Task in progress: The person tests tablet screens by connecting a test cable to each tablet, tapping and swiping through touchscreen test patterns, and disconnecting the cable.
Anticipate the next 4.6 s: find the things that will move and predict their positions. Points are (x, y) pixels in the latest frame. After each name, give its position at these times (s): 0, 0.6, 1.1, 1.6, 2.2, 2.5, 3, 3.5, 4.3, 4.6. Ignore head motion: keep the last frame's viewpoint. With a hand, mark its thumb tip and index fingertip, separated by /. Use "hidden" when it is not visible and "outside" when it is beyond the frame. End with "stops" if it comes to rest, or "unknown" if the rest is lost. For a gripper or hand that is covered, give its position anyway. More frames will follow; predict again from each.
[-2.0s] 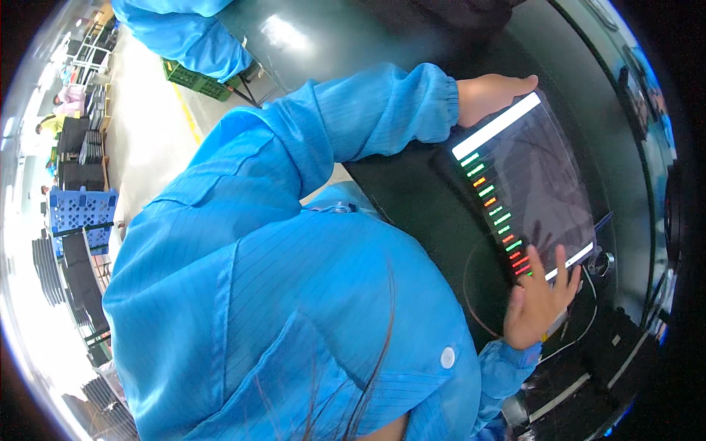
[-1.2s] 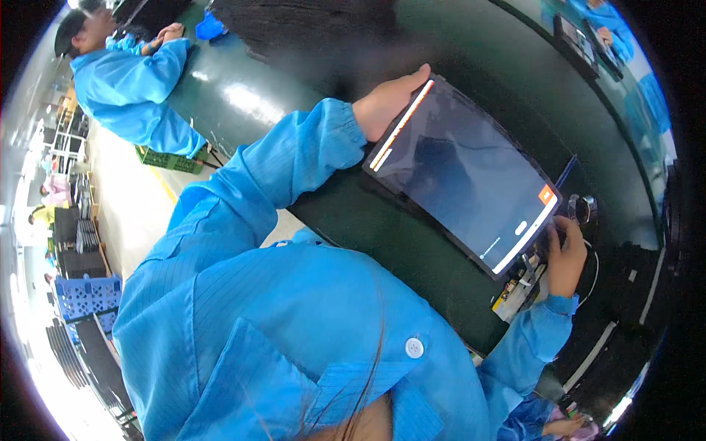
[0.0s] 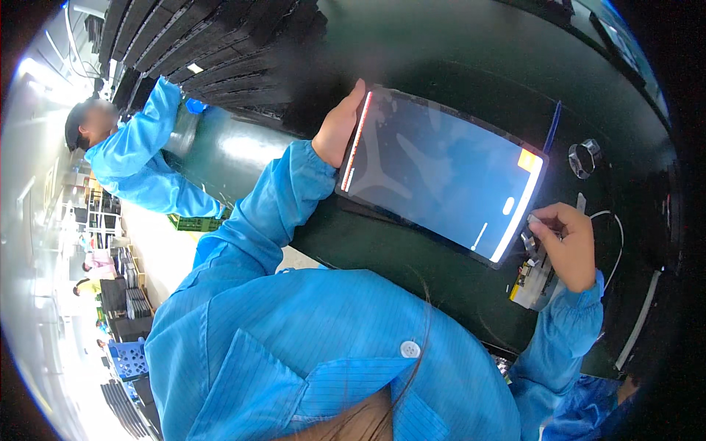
tablet screen assembly: (443, 172) (447, 166) (452, 164) (453, 163) (454, 162) (454, 162) (455, 162) (455, 163) (451, 163) (442, 173)
left hand: (357, 84)/(389, 104) (362, 81)/(390, 101) (366, 83)/(397, 107) (366, 80)/(398, 104) (370, 80)/(399, 104) (370, 81)/(395, 103) (369, 82)/(394, 103) (371, 79)/(400, 98) (384, 87)/(407, 98) (354, 181)/(369, 134)
right hand: (535, 228)/(537, 220) (535, 219)/(536, 211) (537, 219)/(540, 208) (560, 191)/(575, 160) (571, 208)/(582, 180) (581, 226)/(581, 221) (580, 226)/(580, 224) (534, 256)/(553, 242) (540, 243)/(554, 231) (563, 277)/(568, 232)

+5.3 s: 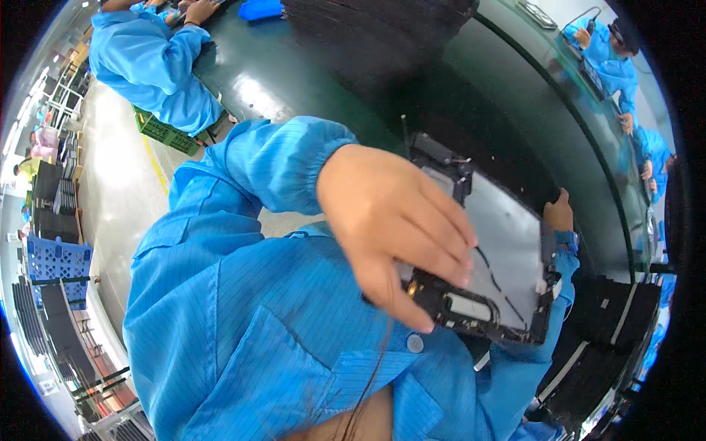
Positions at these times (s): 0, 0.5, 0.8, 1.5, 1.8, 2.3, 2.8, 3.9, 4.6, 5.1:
tablet screen assembly: (491, 245) (481, 200) (475, 197) (474, 192) (485, 170) (522, 102) (482, 52) stops
blue pen: (591, 237) (614, 261) (566, 285) (542, 277) (561, 268) (552, 223) stops
black foam sheet: hidden hidden hidden hidden hidden hidden hidden hidden (445, 224) (432, 246)
left hand: (405, 293)/(422, 314) (435, 201)/(451, 219) (428, 185)/(447, 198) (445, 225)/(463, 222) (455, 203)/(471, 196) (502, 112)/(513, 111) (572, 120)/(584, 113) unknown
right hand: (552, 202)/(560, 191) (625, 263)/(621, 236) (578, 275)/(564, 261) (517, 249)/(522, 263) (543, 233)/(549, 237) (572, 207)/(574, 188) (590, 169)/(607, 163) unknown

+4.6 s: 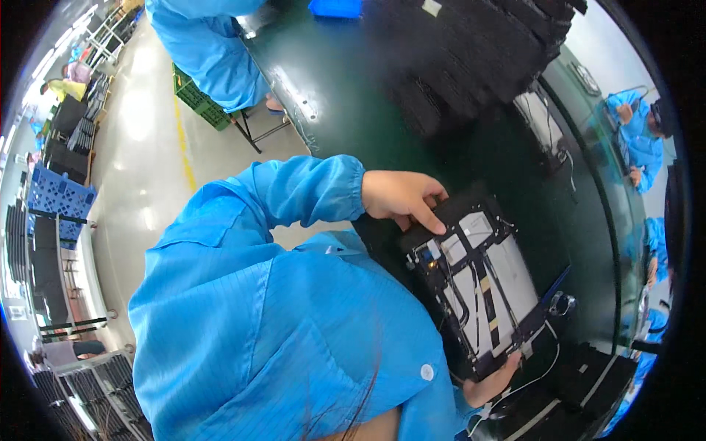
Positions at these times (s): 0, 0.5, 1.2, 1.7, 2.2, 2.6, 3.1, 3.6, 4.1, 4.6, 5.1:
tablet screen assembly: (480, 284) (474, 294) (484, 294) (500, 297) (463, 277) (475, 272) (474, 258) (478, 247) (474, 248) stops
black foam sheet: (469, 270) (454, 197) stops
left hand: (442, 232)/(448, 215) (443, 221)/(470, 220) (454, 288)/(461, 285) (463, 249)/(476, 245) (446, 238)/(446, 231) (463, 318)/(474, 298) (462, 335)/(467, 330) (499, 358)/(508, 353) (497, 335)/(495, 332) (494, 332)/(493, 330) (492, 331)/(492, 330)
right hand: (512, 357)/(514, 347) (517, 353)/(518, 340) (490, 351)/(512, 315) (556, 374)/(564, 361) (515, 342)/(519, 338) (513, 354)/(512, 354) (507, 363)/(506, 360) (504, 357)/(512, 355) (507, 344)/(510, 347) (505, 341)/(508, 345) (497, 341)/(504, 342)

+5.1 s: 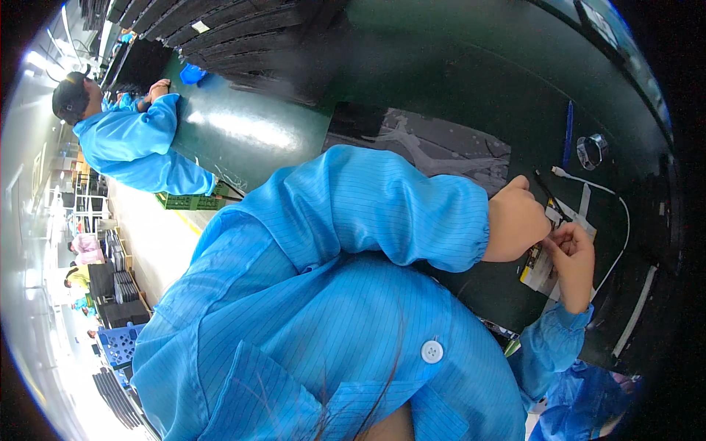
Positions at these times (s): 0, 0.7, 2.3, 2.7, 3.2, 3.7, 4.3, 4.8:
left hand: (527, 235)/(527, 232) (528, 236)/(528, 234) (526, 232)/(525, 225) (526, 232)/(524, 225) (526, 233)/(525, 224) (527, 231)/(527, 224) (499, 232)/(521, 198) (356, 172)/(343, 136)
right hand: (545, 240)/(554, 237) (547, 237)/(554, 218) (557, 228)/(555, 216) (557, 227)/(555, 216) (556, 226)/(554, 217) (545, 233)/(552, 221) (562, 223)/(566, 216) (583, 216)/(584, 214)

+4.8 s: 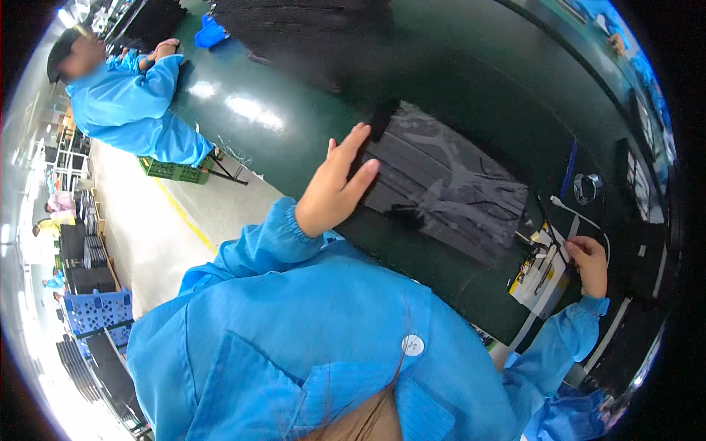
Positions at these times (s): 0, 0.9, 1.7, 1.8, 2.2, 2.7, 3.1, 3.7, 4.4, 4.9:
tablet screen assembly: (443, 182) (454, 185) (478, 172) (479, 168) (486, 157) (488, 159) (478, 154) (491, 146) (481, 171) (474, 167)
left hand: (375, 169)/(366, 131) (379, 93)/(396, 85) (425, 68)/(449, 107) (425, 65)/(449, 105) (432, 62)/(455, 101) (425, 58)/(450, 98) (429, 62)/(454, 99) (446, 103)/(453, 103) (436, 121)/(449, 87) (421, 76)/(429, 83)
right hand: (569, 246)/(570, 244) (569, 245)/(571, 245) (578, 232)/(579, 232) (576, 222)/(585, 219) (426, 221)/(453, 203) (419, 223)/(444, 225) (462, 90)/(468, 87) (403, 150)/(387, 129) (548, 204)/(552, 166) (602, 138)/(562, 140)

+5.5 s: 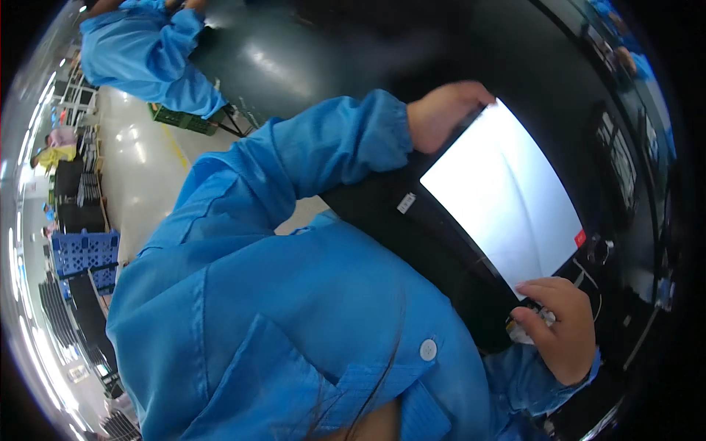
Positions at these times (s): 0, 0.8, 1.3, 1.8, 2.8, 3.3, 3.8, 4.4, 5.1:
tablet screen assembly: (505, 196) (514, 213) (517, 206) (516, 208) (515, 208) (514, 206) (515, 207) (514, 204) (517, 197)
left hand: (487, 108)/(497, 107) (513, 175)/(518, 141) (522, 148)/(517, 138) (519, 90)/(536, 135) (495, 80)/(515, 125) (495, 80)/(514, 123) (493, 78)/(516, 124) (501, 86)/(515, 119) (503, 91)/(515, 123)
right hand: (519, 314)/(529, 291) (637, 294)/(617, 283) unknown

